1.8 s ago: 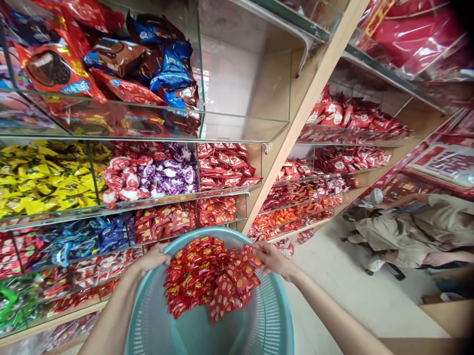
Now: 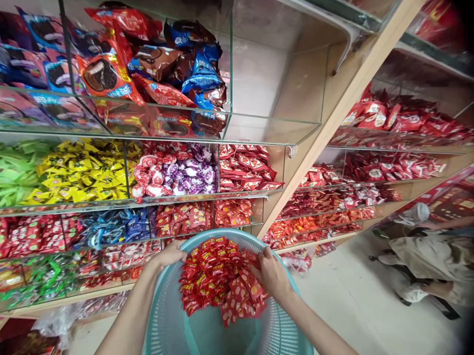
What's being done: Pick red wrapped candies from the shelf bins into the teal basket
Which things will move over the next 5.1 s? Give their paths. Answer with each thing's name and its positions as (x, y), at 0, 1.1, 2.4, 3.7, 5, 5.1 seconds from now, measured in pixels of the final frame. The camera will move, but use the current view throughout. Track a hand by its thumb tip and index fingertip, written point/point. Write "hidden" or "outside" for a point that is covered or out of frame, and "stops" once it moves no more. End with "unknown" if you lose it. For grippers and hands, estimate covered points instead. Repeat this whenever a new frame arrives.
red wrapped candy: hidden (245, 217) (259, 278) (265, 288) hidden hidden
right hand: (253, 264)/(258, 262) (245, 221)/(253, 215) (270, 287)/(267, 292) (263, 311)/(264, 292) (243, 250)/(246, 252) (243, 251)/(247, 252)

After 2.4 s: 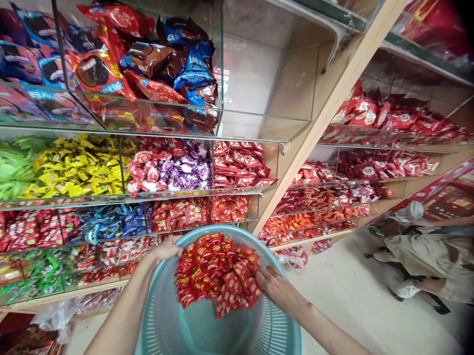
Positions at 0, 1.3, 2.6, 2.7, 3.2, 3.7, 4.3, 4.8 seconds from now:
red wrapped candy: (253, 271) (259, 281) hidden hidden hidden hidden hidden hidden
red wrapped candy: hidden hidden (228, 236) (228, 237) (238, 248) (245, 245) (270, 245) (242, 260)
right hand: (263, 280)/(260, 284) (255, 303)/(257, 285) (235, 244)/(239, 245) (236, 245)/(239, 246) (240, 254)/(243, 243) (249, 251)/(261, 228) (277, 248)/(274, 242) (247, 264)/(237, 258)

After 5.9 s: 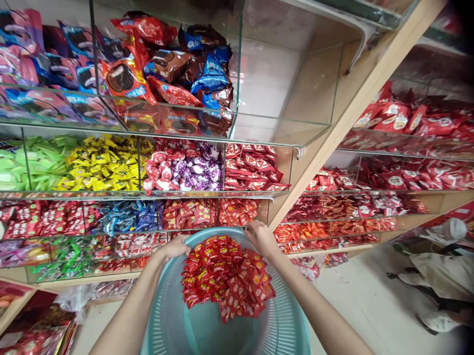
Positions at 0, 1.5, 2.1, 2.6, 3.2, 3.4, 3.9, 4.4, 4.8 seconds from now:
red wrapped candy: hidden (262, 261) (246, 262) (247, 266) (268, 259) (270, 255) (274, 275) (272, 287) (272, 287)
right hand: (246, 232)/(244, 228) (259, 257)/(255, 256) (242, 271)/(239, 265) (246, 280)/(241, 262) (272, 255)/(269, 254) (275, 258)/(272, 253) (274, 271)/(276, 263) (269, 277)/(272, 278) (269, 290)/(269, 282)

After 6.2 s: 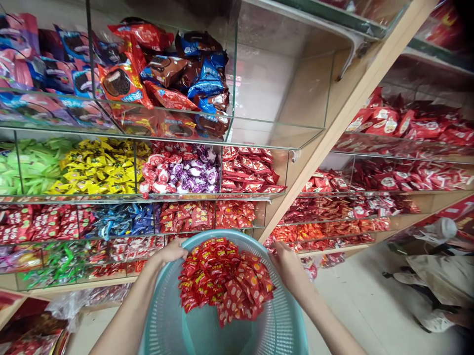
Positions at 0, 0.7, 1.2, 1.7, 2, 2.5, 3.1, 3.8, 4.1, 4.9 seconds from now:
teal plastic basket: (224, 306) (222, 296) (222, 303) (224, 306) stops
red wrapped candy: hidden hidden (242, 243) (236, 262) (237, 266) (248, 262) (244, 270) (222, 297) (229, 291) (251, 276)
right hand: (272, 253)/(269, 252) (246, 215)/(249, 206) (241, 253)/(241, 240) (242, 262)/(238, 256) (245, 261)/(241, 263) (255, 255)/(253, 257) (251, 263)/(243, 253) (227, 313)/(220, 288) (232, 296)/(237, 292) (247, 287)/(246, 272)

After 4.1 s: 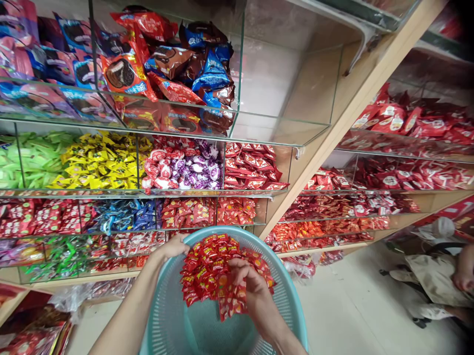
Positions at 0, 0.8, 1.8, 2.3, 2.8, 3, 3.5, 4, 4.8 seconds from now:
red wrapped candy: (232, 286) (252, 271) (282, 271) (263, 269) (268, 271) hidden hidden hidden hidden
red wrapped candy: hidden hidden hidden hidden hidden hidden hidden (250, 208) (252, 231)
right hand: (234, 291)/(239, 287) (249, 282)/(248, 267) (279, 274)/(281, 266) (261, 271)/(262, 256) (267, 272)/(270, 265) (266, 259)/(270, 254) (251, 216)/(251, 208) (249, 214)/(253, 205) (249, 233)/(249, 234)

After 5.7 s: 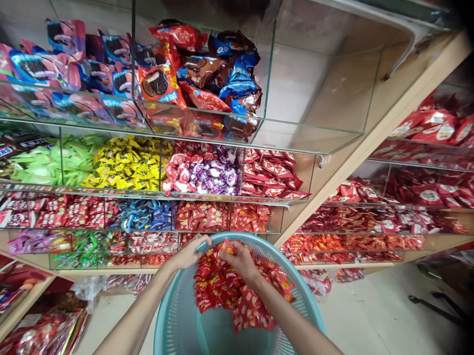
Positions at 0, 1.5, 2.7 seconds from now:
red wrapped candy: (227, 249) (234, 247) (270, 258)
left hand: (201, 254)/(210, 248) (207, 247)/(209, 245) (206, 249)/(210, 232)
right hand: (221, 252)/(224, 252) (240, 238)/(242, 248) (278, 252)/(275, 255)

